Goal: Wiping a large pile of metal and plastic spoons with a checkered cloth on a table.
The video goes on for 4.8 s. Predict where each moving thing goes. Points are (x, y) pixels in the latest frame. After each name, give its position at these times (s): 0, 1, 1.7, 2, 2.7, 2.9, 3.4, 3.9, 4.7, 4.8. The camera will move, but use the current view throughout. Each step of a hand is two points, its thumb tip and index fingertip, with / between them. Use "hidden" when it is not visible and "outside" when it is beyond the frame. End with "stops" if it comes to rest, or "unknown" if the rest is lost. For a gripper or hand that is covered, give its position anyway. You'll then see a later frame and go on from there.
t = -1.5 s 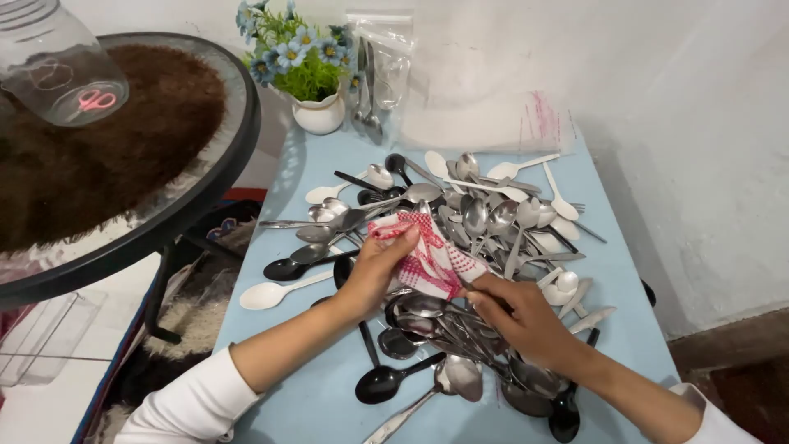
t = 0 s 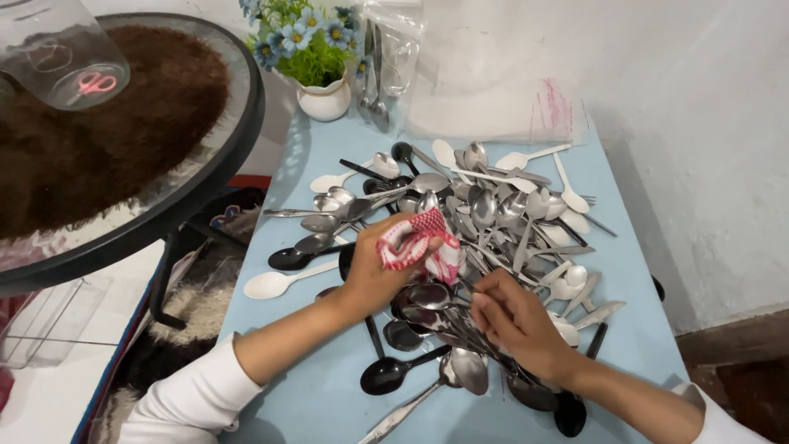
red and white checkered cloth: (420, 244) (468, 195) (455, 261) (449, 265) (439, 273) (419, 253) (428, 276) (424, 263) (457, 238) (451, 236)
metal spoon: (464, 284) (485, 225) (479, 283) (475, 291) (463, 303) (458, 285) (463, 305) (459, 298) (480, 264) (478, 263)
left hand: (439, 244)/(437, 242) (464, 255)/(458, 199) (453, 288)/(449, 237) (448, 295)/(448, 248) (441, 279)/(446, 262) (427, 261)/(418, 229) (444, 289)/(439, 259) (437, 267)/(436, 240) (459, 252)/(461, 227) (452, 246)/(456, 223)
right hand: (478, 299)/(475, 304) (501, 239)/(485, 258) (487, 296)/(483, 322) (489, 302)/(498, 330) (477, 313)/(461, 324) (483, 300)/(470, 318) (483, 315)/(471, 315) (487, 308)/(471, 317) (495, 277)/(473, 281) (492, 281)/(473, 294)

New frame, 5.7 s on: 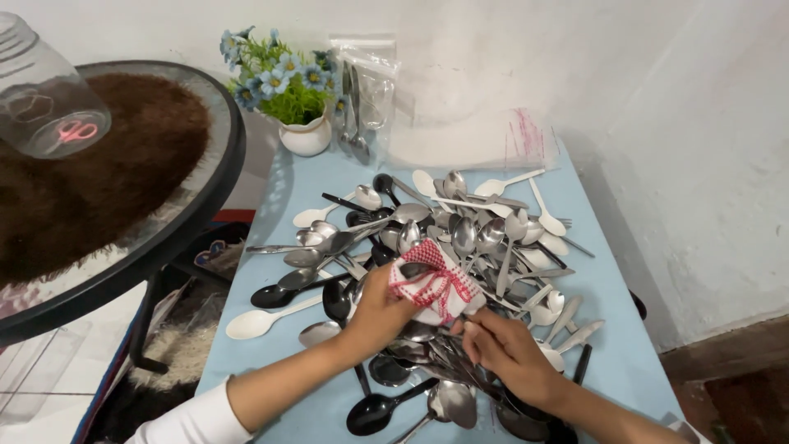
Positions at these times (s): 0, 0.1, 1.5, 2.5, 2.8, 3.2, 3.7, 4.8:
red and white checkered cloth: (435, 281) (430, 272) (433, 278) (434, 278) (433, 282) (430, 282) (405, 243) (424, 278)
metal spoon: (459, 306) (456, 297) (458, 303) (474, 307) (464, 299) (459, 296) (486, 278) (456, 307)
left hand: (432, 290)/(440, 272) (423, 286)/(435, 258) (433, 289)/(440, 269) (439, 300)/(443, 271) (433, 287)/(438, 275) (438, 286)/(440, 272) (397, 273)/(401, 256) (435, 291)/(435, 270)
right hand: (470, 325)/(449, 335) (471, 320)/(453, 330) (471, 325)/(450, 329) (503, 302)/(480, 309) (481, 316)/(472, 318) (478, 318)/(479, 330) (509, 296)/(480, 294) (469, 328)/(474, 340)

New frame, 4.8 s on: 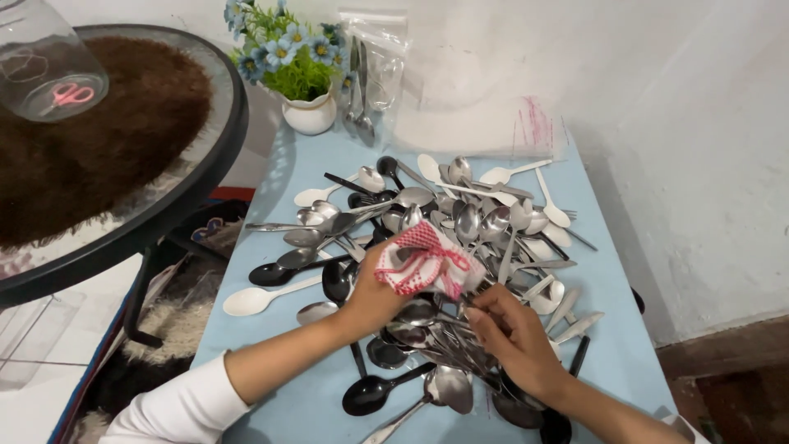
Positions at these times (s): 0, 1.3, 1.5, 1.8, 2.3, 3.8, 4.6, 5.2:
red and white checkered cloth: (428, 260) (439, 273) (438, 276) (439, 276) (464, 335) (432, 303) (440, 305) (440, 285)
metal spoon: (459, 291) (439, 263) (438, 267) (436, 259) (477, 320) hidden (470, 322) (443, 271)
left hand: (439, 274)/(439, 252) (451, 282)/(454, 277) (448, 290)/(454, 272) (448, 286)/(454, 270) (474, 338)/(474, 309) (448, 292)/(444, 278) (461, 317)/(466, 295) (449, 291)/(463, 301)
right hand: (471, 313)/(475, 325) (466, 329)/(466, 320) (457, 349)/(452, 322) (468, 334)/(465, 330) (487, 332)/(487, 306) (474, 318)/(464, 332) (473, 338)/(485, 367) (472, 330)/(452, 341)

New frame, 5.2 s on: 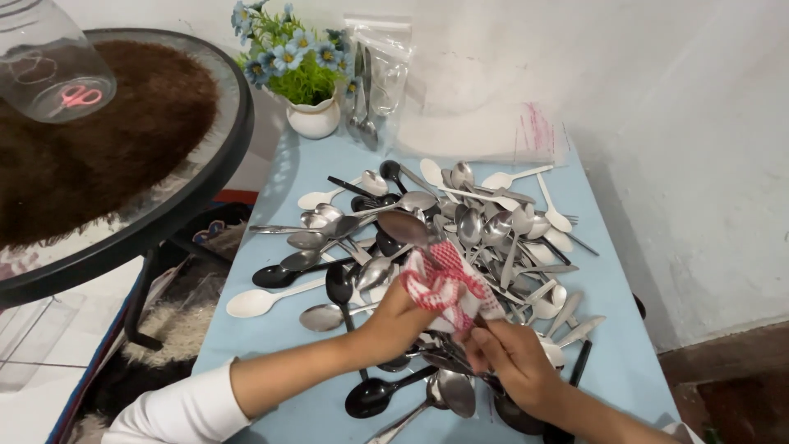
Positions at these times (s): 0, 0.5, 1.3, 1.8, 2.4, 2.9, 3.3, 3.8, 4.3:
red and white checkered cloth: (446, 287) (459, 318) (472, 338) (457, 301) (470, 265) (439, 279) (455, 301) (452, 270) (462, 291)
metal spoon: (449, 274) (481, 316) (528, 319) (571, 319) (522, 286) (497, 302) (503, 303) (476, 313) hidden
left hand: (456, 293)/(470, 303) (466, 323)/(475, 309) (469, 320)/(467, 311) (472, 320)/(460, 291) (454, 306)/(465, 276) (439, 284)/(464, 286) (448, 348)/(470, 281) (445, 269)/(453, 254) (463, 300)/(464, 276)
right hand: (478, 333)/(457, 344) (499, 333)/(495, 352) (522, 328)/(491, 325) (590, 320)/(551, 315) (521, 301)/(518, 264) (501, 305)/(484, 287) (495, 307)/(486, 297) (475, 325)/(467, 331) (484, 341)/(469, 326)

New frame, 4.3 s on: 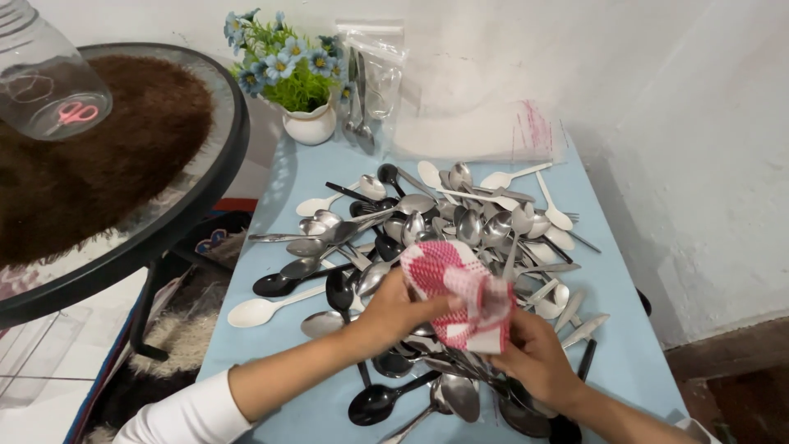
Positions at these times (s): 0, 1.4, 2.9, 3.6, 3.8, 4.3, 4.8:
red and white checkered cloth: (461, 294) (438, 263) (489, 347) (491, 347) (464, 273) (458, 272) (463, 294)
metal spoon: hidden (487, 295) (480, 296) (616, 286) (601, 293) (484, 303) (481, 310)
left hand: (462, 303)/(463, 279) (433, 266)/(435, 251) (472, 352)/(482, 346) (477, 360)/(486, 337) (454, 278)/(462, 257) (453, 304)/(455, 280) (461, 308)/(467, 295)
right hand: (485, 344)/(469, 329) (497, 311)/(481, 333) (536, 335)/(487, 273) (602, 292)/(553, 310) (615, 287)/(564, 282) (486, 323)/(468, 315) (494, 335)/(473, 342)

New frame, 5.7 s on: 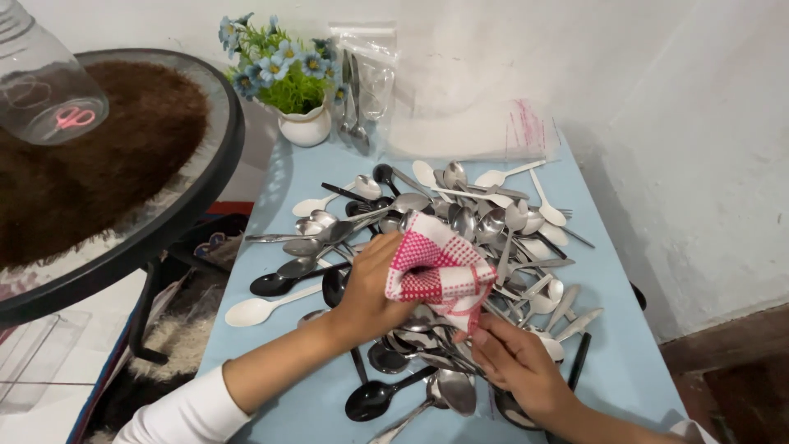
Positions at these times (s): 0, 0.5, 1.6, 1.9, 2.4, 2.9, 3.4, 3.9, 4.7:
red and white checkered cloth: (439, 271) (451, 285) (412, 231) (452, 280) (475, 315) (457, 321) (463, 310) (437, 283) (433, 281)
metal spoon: (466, 303) (477, 316) (449, 287) (442, 279) (438, 295) (460, 299) (549, 152) (522, 187) (532, 120)
left hand: (434, 277)/(433, 266) (450, 297)/(450, 276) (410, 240)/(410, 226) (448, 281)/(458, 271) (473, 331)/(479, 308) (461, 329)/(473, 330) (471, 308)/(450, 274) (430, 254)/(425, 233) (411, 240)/(419, 238)
right hand: (478, 335)/(453, 339) (483, 338)/(454, 335) (481, 325)/(483, 350) (480, 320)/(484, 348) (470, 350)/(457, 319) (455, 323)/(443, 301) (552, 150)/(521, 159) (508, 156)/(503, 153) (544, 116)/(538, 113)

